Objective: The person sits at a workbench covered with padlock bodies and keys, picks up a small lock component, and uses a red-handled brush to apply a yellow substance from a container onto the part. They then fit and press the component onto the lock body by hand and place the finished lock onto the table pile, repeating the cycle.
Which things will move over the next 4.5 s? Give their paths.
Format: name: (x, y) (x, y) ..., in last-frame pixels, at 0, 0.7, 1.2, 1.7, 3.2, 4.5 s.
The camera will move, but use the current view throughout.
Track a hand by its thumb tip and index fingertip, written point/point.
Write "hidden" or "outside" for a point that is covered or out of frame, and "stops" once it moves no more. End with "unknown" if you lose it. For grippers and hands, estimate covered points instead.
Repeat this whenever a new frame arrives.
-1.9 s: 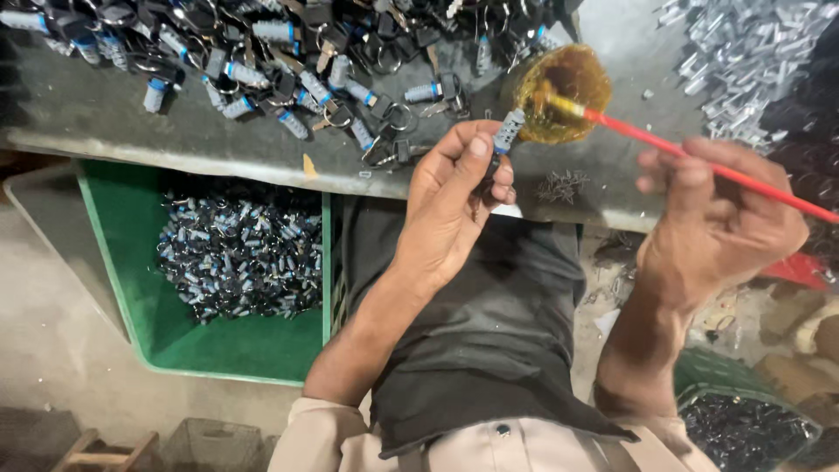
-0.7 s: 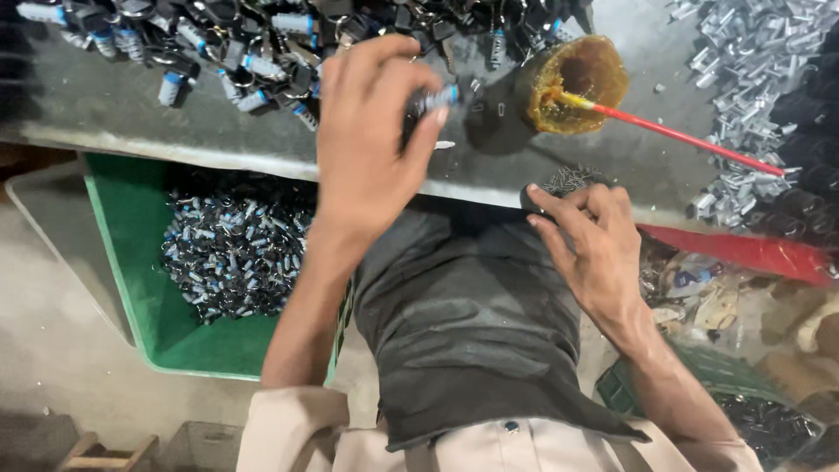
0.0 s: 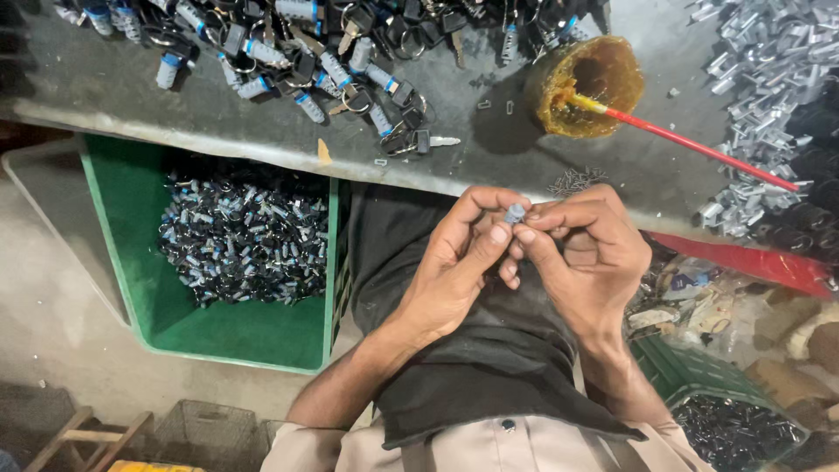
red-handled brush: (682, 140) (682, 140) (706, 169) (678, 142) stops
grey and blue lock cylinder with keys: (514, 215) (525, 208) (535, 135) hidden hidden hidden
grey and blue lock cylinder with keys: (380, 121) (380, 121) (380, 121) (380, 121) (418, 122) (494, 208)
left hand: (501, 228)/(520, 209) (501, 225)/(522, 200) (499, 154)/(522, 145) (299, 231)/(282, 224) (425, 145)/(401, 107) (482, 219)/(497, 202)
right hand: (524, 227)/(542, 220) (617, 213)/(637, 158) (738, 168)/(731, 164) (567, 213)/(570, 188) (550, 207)/(569, 209) (508, 222)/(518, 212)

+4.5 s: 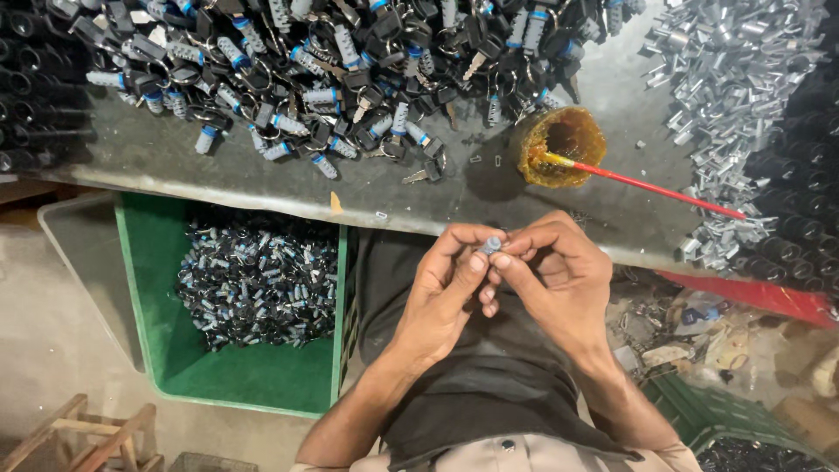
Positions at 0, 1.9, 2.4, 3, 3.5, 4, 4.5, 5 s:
grey and blue lock cylinder with keys: (400, 118) (400, 118) (400, 118) (400, 118) (400, 118) (400, 118) (407, 135) (419, 186)
left hand: (480, 257)/(494, 241) (427, 286)/(419, 299) (495, 298)/(539, 290) (509, 301)/(557, 289) (504, 349)/(551, 312) (442, 251)/(452, 223) (409, 145)/(394, 122) (453, 225)/(465, 256)
right hand: (505, 260)/(514, 250) (535, 337)/(477, 314) (593, 337)/(536, 319) (527, 311)/(501, 290) (455, 374)/(436, 346) (500, 310)/(482, 270) (514, 254)/(509, 242) (533, 260)/(542, 254)

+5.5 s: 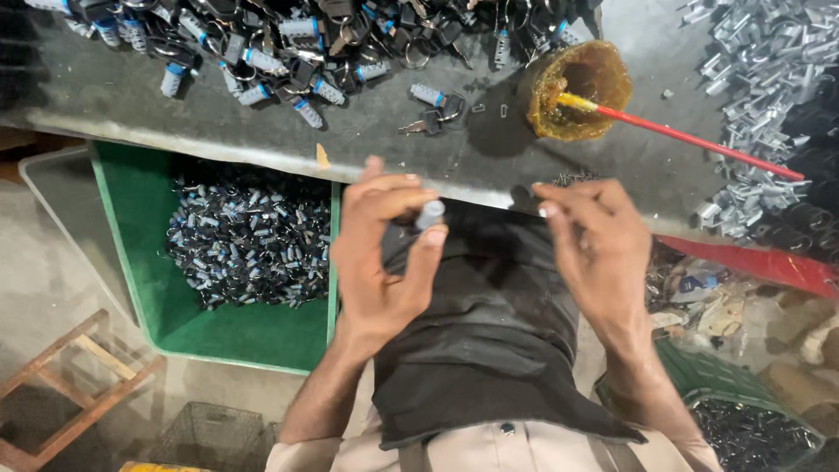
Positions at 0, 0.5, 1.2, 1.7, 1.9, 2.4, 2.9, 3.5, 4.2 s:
red-handled brush: (679, 136) (679, 136) (679, 136) (679, 136) (679, 136) (701, 168) (698, 134) stops
grey and blue lock cylinder with keys: (430, 214) (422, 203) (456, 195) (500, 224) (504, 234) (514, 121) (399, 263) hidden hidden
grey and blue lock cylinder with keys: (426, 94) (426, 94) (426, 94) (426, 94) (426, 94) (426, 94) (426, 94) (415, 124) (485, 218)
left hand: (435, 226)/(424, 195) (419, 220)/(421, 192) (455, 213)/(470, 188) (490, 238)/(505, 220) (489, 239)/(512, 230) (481, 142)/(500, 136) (361, 257)/(387, 237) (417, 134)/(401, 112) (513, 234)/(512, 233)
right hand: (543, 211)/(541, 189) (545, 230)/(553, 197) (536, 221)/(541, 210) (513, 241)/(524, 233) (512, 249)/(537, 231) (710, 168)/(703, 164) (589, 204)/(596, 171) (518, 219)/(516, 177) (522, 242)/(536, 232)

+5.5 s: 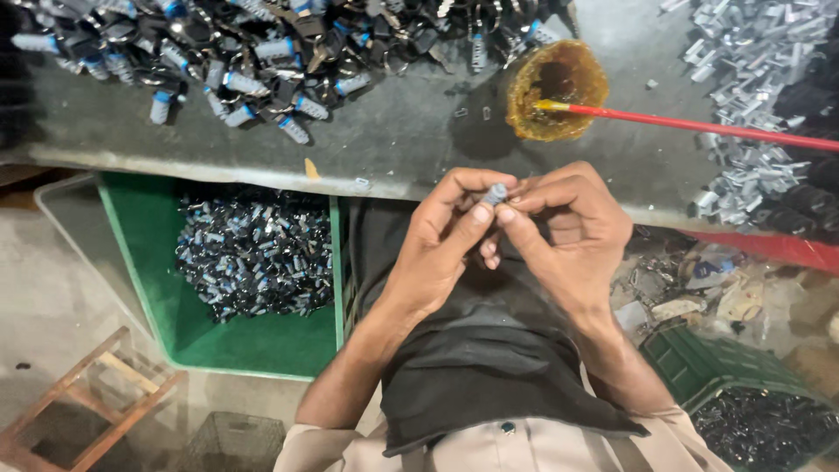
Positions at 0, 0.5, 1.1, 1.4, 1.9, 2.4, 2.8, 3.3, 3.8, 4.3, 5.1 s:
red-handled brush: (688, 126) (688, 126) (706, 154) (686, 117) (686, 117) (686, 117) (686, 117) (686, 117) (686, 117) (684, 118) (671, 144)
grey and blue lock cylinder with keys: (494, 197) (504, 198) (512, 134) (459, 202) hidden hidden hidden hidden hidden hidden hidden
grey and blue lock cylinder with keys: (351, 84) (351, 84) (351, 84) (351, 84) (379, 95) (406, 107) (475, 206) (483, 196) (502, 209) (501, 172) hidden
left hand: (487, 206)/(505, 184) (484, 210)/(509, 187) (477, 152)/(502, 145) (430, 207)/(471, 175) (367, 122)/(349, 94) (407, 131)/(403, 116) (467, 213)/(484, 197) (475, 212)/(488, 189) (486, 223)/(505, 203) (478, 194)/(493, 176) (357, 231)/(373, 207)
right hand: (506, 210)/(520, 204) (571, 196)/(622, 144) (725, 153)/(717, 148) (565, 193)/(561, 155) (422, 142)/(439, 71) (488, 215)/(488, 201) (534, 199)/(537, 218) (505, 215)/(518, 207) (518, 224)/(536, 221) (643, 153)/(694, 116) (574, 210)/(576, 180)

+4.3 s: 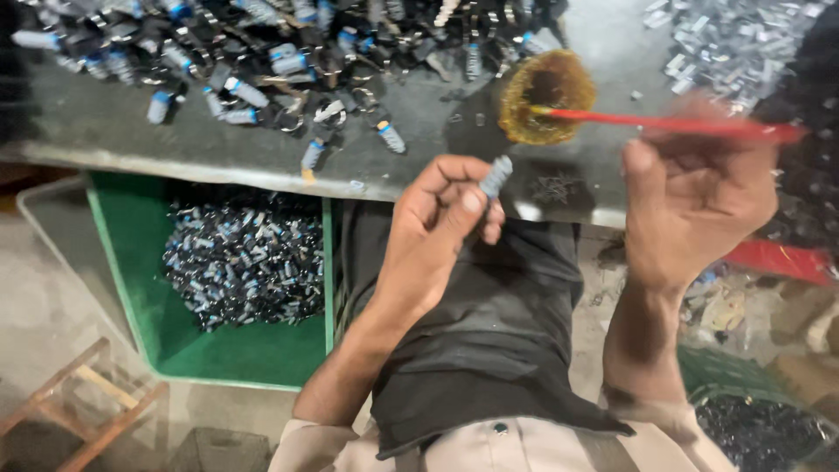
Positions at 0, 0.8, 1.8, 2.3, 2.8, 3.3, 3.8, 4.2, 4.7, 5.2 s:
red-handled brush: (669, 123) (657, 148) (657, 148) (657, 148) (657, 148) (685, 148) (654, 154) stops
grey and blue lock cylinder with keys: (391, 136) (391, 136) (465, 213) (480, 212) (499, 235) (503, 132) (441, 268) hidden hidden hidden
grey and blue lock cylinder with keys: (313, 153) (313, 153) (313, 153) (313, 153) (313, 153) (313, 153) (313, 153) (338, 139) (388, 180) (480, 221)
left hand: (473, 196)/(488, 180) (353, 233)/(369, 209) (469, 227)/(469, 207) (471, 224)/(489, 205) (483, 235)/(512, 226) (473, 151)/(491, 142) (400, 264)/(421, 240) (353, 155)/(321, 134) (398, 188)/(415, 174) (511, 233)/(510, 235)
right hand: (630, 158)/(677, 124) (566, 214)/(567, 184) (516, 227)/(510, 209) (493, 235)/(505, 229) (501, 245)/(542, 214) (702, 153)/(700, 150) (619, 182)/(623, 164) (525, 225)/(528, 188) (534, 227)/(534, 217) (520, 245)/(531, 232)

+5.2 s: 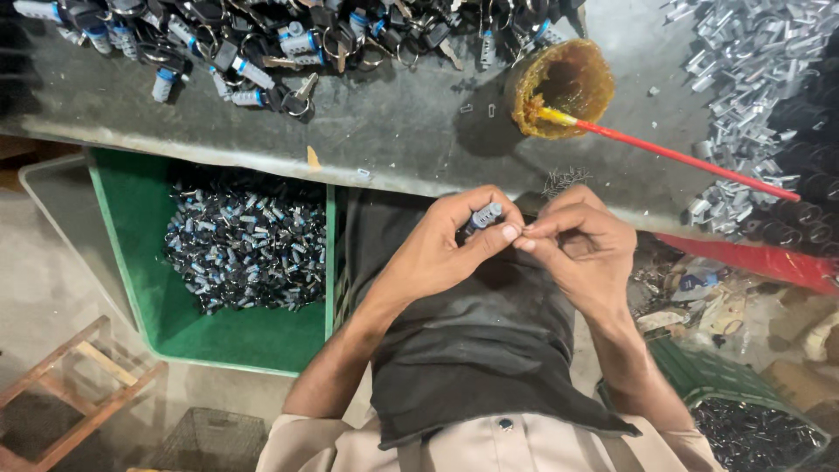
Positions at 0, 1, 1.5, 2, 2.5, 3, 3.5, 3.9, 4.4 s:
red-handled brush: (669, 155) (669, 155) (669, 155) (669, 155) (669, 155) (669, 155) (669, 155) (697, 176) (666, 151)
grey and blue lock cylinder with keys: (485, 215) (476, 168) (479, 213) (493, 200) (497, 198) (506, 206) (499, 184) (509, 135) hidden
left hand: (515, 229)/(514, 231) (486, 172)/(474, 163) (500, 215)/(499, 205) (507, 197)/(503, 185) (488, 211)/(501, 194) (493, 217)/(509, 201) (478, 203)/(491, 184) (477, 154)/(497, 144) (335, 262)/(329, 249)
right hand: (523, 241)/(536, 229) (511, 193)/(524, 189) (517, 215)/(526, 205) (522, 203)/(534, 200) (513, 219)/(527, 211) (520, 219)/(535, 215) (629, 183)/(667, 143) (715, 174)/(713, 169) (522, 213)/(519, 183)

